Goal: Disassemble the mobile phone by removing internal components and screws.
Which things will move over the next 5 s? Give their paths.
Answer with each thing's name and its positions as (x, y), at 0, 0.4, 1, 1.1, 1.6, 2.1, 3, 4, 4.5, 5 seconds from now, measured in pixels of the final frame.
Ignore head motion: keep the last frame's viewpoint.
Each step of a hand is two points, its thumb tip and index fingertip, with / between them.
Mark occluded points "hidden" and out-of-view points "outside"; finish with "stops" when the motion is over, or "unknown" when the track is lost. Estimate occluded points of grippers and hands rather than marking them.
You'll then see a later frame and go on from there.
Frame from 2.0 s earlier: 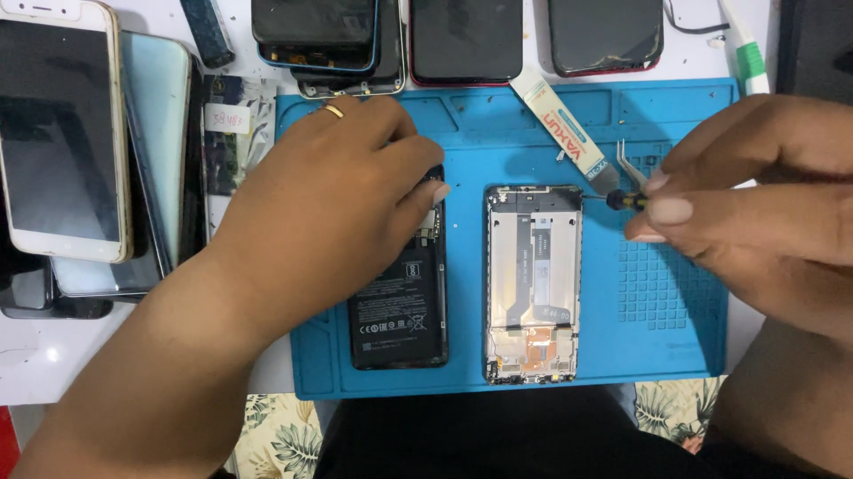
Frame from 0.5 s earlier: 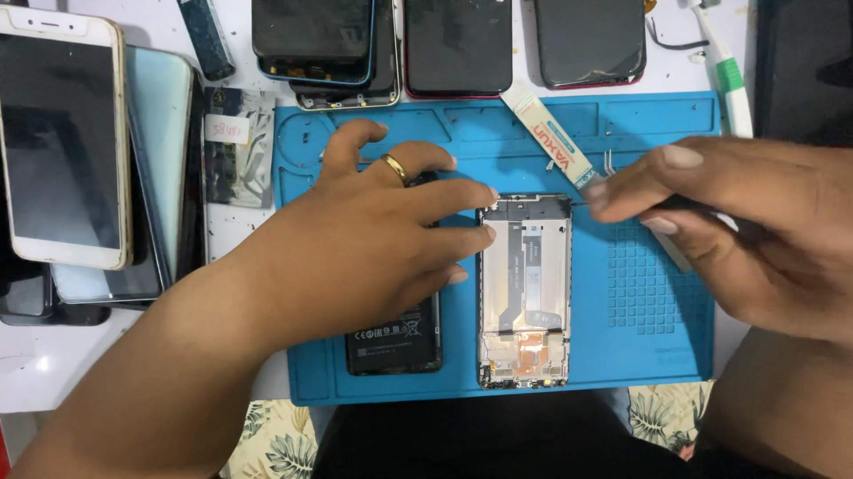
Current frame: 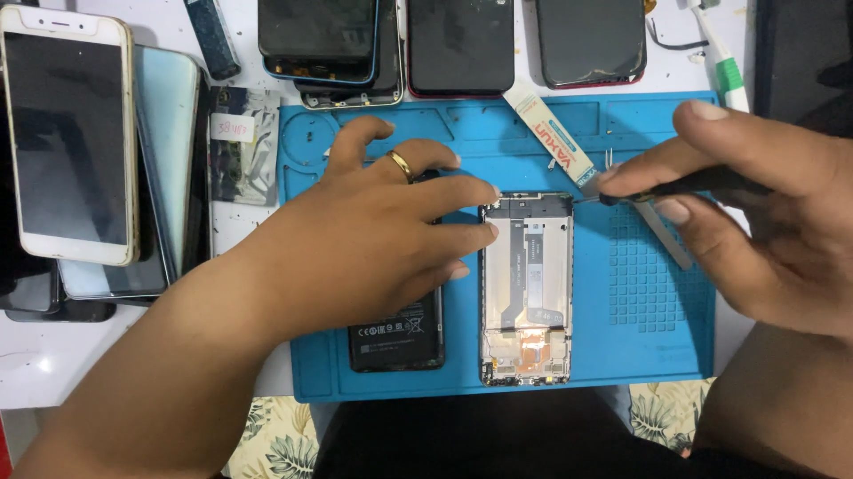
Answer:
black and yellow screwdriver: (680, 186) (690, 175) (653, 196) (651, 196) (671, 188) (705, 175) (581, 193) (614, 230) (605, 342) (586, 298)
left hand: (455, 268)/(472, 249) (456, 266)/(476, 244) (459, 264)/(480, 244) (458, 263)/(480, 245) (457, 265)/(481, 243) (457, 266)/(478, 244) (452, 263)/(476, 242) (475, 269)/(467, 250) (505, 301)/(481, 303) (492, 270)/(467, 279)
right hand: (682, 210)/(691, 104) (687, 190)/(727, 76) (628, 242)/(653, 152) (639, 227)/(655, 153) (658, 206)/(634, 170) (703, 192)/(791, 54) (593, 211)/(610, 191) (597, 241)/(605, 242) (529, 302)/(554, 312) (495, 286)/(553, 275)

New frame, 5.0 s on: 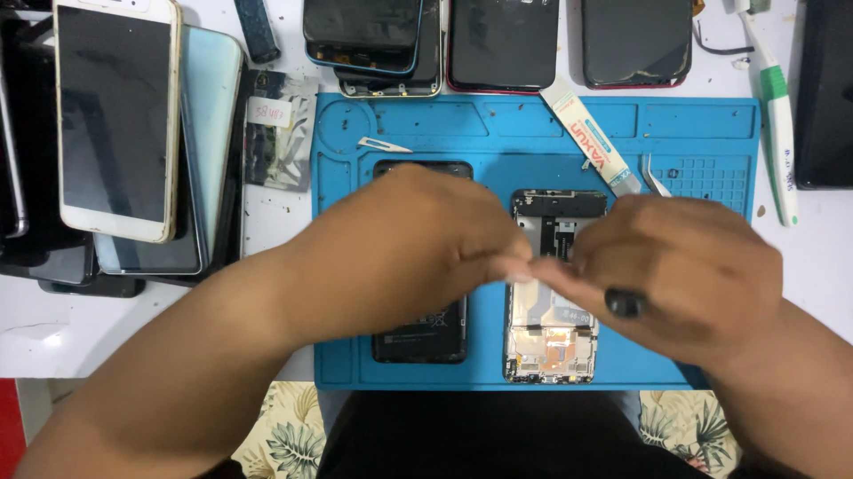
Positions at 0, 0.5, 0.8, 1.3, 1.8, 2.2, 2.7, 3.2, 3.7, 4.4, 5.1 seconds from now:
black and yellow screwdriver: (624, 302) (646, 217) (813, 107) (758, 149) (711, 177) (681, 190) (626, 189) (624, 197) (677, 174) (661, 189) (651, 195)
left hand: (528, 268)/(500, 277) (496, 256)/(490, 271) (482, 257)/(501, 289) (495, 261)/(445, 251) (451, 275)/(415, 269) (480, 258)/(500, 208) (482, 253)/(503, 208) (482, 225)/(506, 211) (465, 164)/(473, 196) (465, 153)/(509, 124) (456, 168)/(498, 149)
right hand: (527, 285)/(589, 278) (596, 210)/(601, 198) (746, 110)/(750, 69) (810, 135)/(814, 63) (671, 188)/(788, 63) (595, 205)/(672, 124) (586, 215)/(606, 141) (594, 249)/(622, 160) (633, 215)/(747, 67) (595, 220)/(636, 159) (606, 218)/(674, 155)

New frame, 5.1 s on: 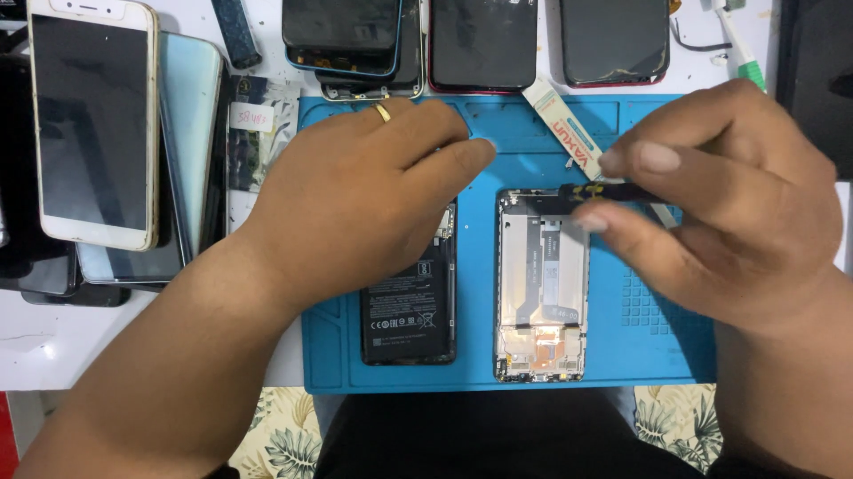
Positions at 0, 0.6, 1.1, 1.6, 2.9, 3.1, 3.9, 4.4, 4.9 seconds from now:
black and yellow screwdriver: (624, 192) (649, 166) (677, 158) (622, 170) (502, 203) (509, 204) (539, 208) (581, 181) (587, 178)
left hand: (437, 170)/(476, 150) (440, 169)/(469, 159) (434, 171)/(463, 167) (445, 199)/(477, 176) (461, 266)/(484, 247) (461, 262)/(464, 249) (459, 262)/(462, 251) (458, 258)/(489, 241) (462, 257)/(490, 243)
right hand: (583, 215)/(642, 152) (628, 205)/(714, 61) (662, 180)/(782, 38) (609, 185)/(682, 80) (495, 228)/(528, 188) (542, 187)/(501, 195) (561, 216)/(541, 162) (585, 195)/(609, 106) (571, 207)/(629, 103)

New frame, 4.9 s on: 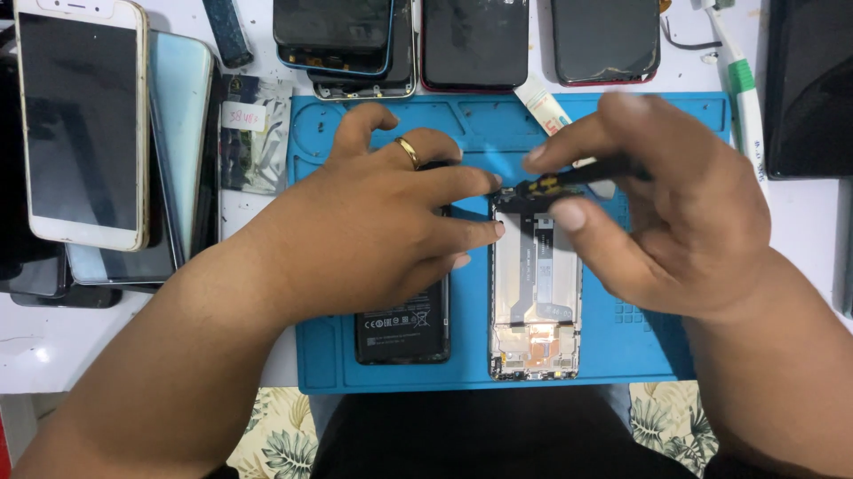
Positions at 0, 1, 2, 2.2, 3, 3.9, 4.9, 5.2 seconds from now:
black and yellow screwdriver: (581, 176) (585, 180) (625, 151) (609, 197) (728, 97) (670, 171) (634, 176) (629, 192)
left hand: (458, 256)/(486, 241) (469, 185)/(452, 205) (447, 179)/(468, 211) (452, 167)/(464, 214) (397, 193)/(395, 191) (493, 245)/(478, 192) (500, 206)/(481, 217) (478, 183)/(483, 219)
right hand: (566, 205)/(621, 100) (585, 190)/(616, 110) (631, 175)/(601, 136) (585, 228)/(582, 199) (661, 93)/(663, 91) (609, 187)/(703, 91) (609, 197)/(673, 78) (585, 214)/(607, 163)

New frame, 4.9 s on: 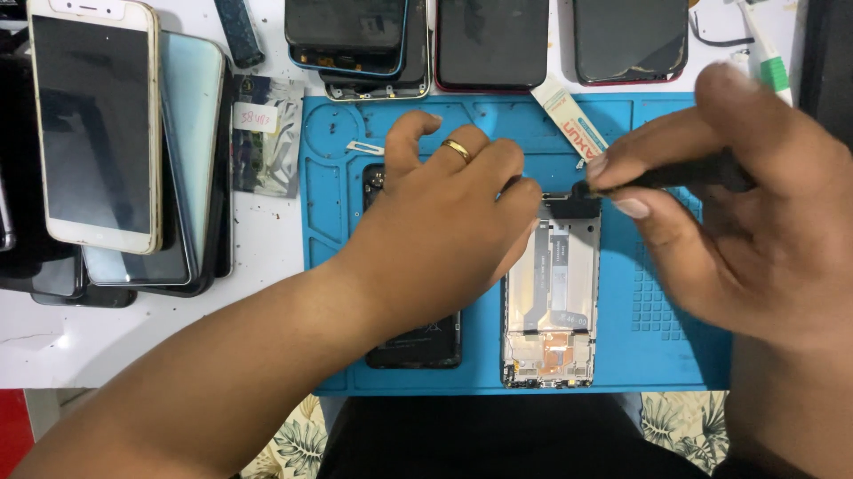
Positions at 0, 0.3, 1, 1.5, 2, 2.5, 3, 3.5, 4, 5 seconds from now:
black and yellow screwdriver: (662, 177) (653, 192) (677, 166) (580, 204) (558, 214) (569, 204) (565, 194) (620, 173) (685, 136) (669, 126)
left hand: (516, 204)/(497, 216) (494, 181)/(499, 218) (538, 213)/(510, 211) (495, 187)/(499, 221) (494, 187)/(495, 224) (494, 183)/(498, 222) (527, 239)/(500, 207) (525, 238)/(498, 207) (527, 277)/(496, 209) (531, 264)/(522, 208)
right hand: (633, 198)/(713, 73) (607, 215)/(631, 161) (643, 196)/(755, 49) (585, 249)/(579, 186) (579, 214)/(590, 198) (570, 236)/(580, 200) (576, 221)/(590, 190) (585, 212)/(600, 168) (668, 144)/(686, 76) (605, 231)/(621, 205)

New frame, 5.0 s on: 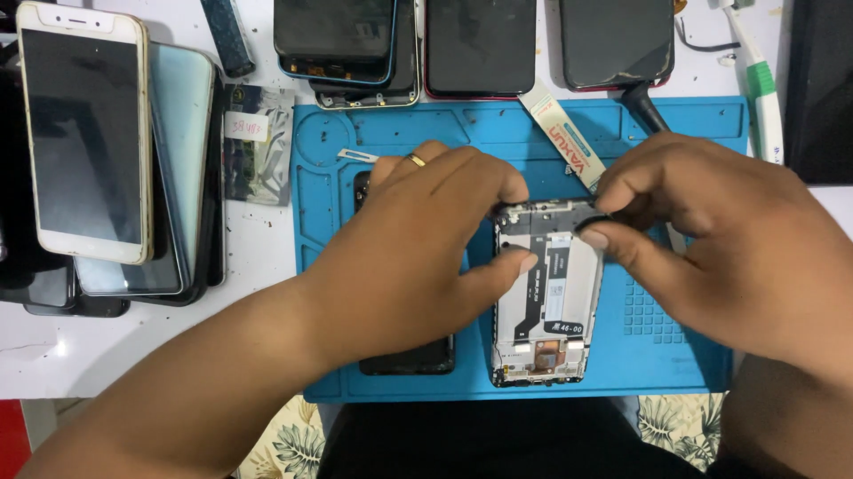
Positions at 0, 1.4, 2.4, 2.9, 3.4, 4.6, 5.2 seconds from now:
black plastic motherboard cover: (550, 218) (538, 221) (638, 117) (633, 123) (633, 121) (490, 212) (398, 227)
left hand: (521, 267)/(512, 212) (520, 264)/(533, 192) (513, 270)/(495, 241) (457, 236)/(525, 207) (452, 186)/(525, 171) (355, 292)/(307, 267) (346, 251)/(318, 269)
right hand: (596, 234)/(611, 208) (584, 242)/(582, 192) (708, 134)/(702, 111) (691, 132)/(687, 121) (701, 125)/(684, 118) (554, 209)/(543, 190) (485, 231)/(455, 221)

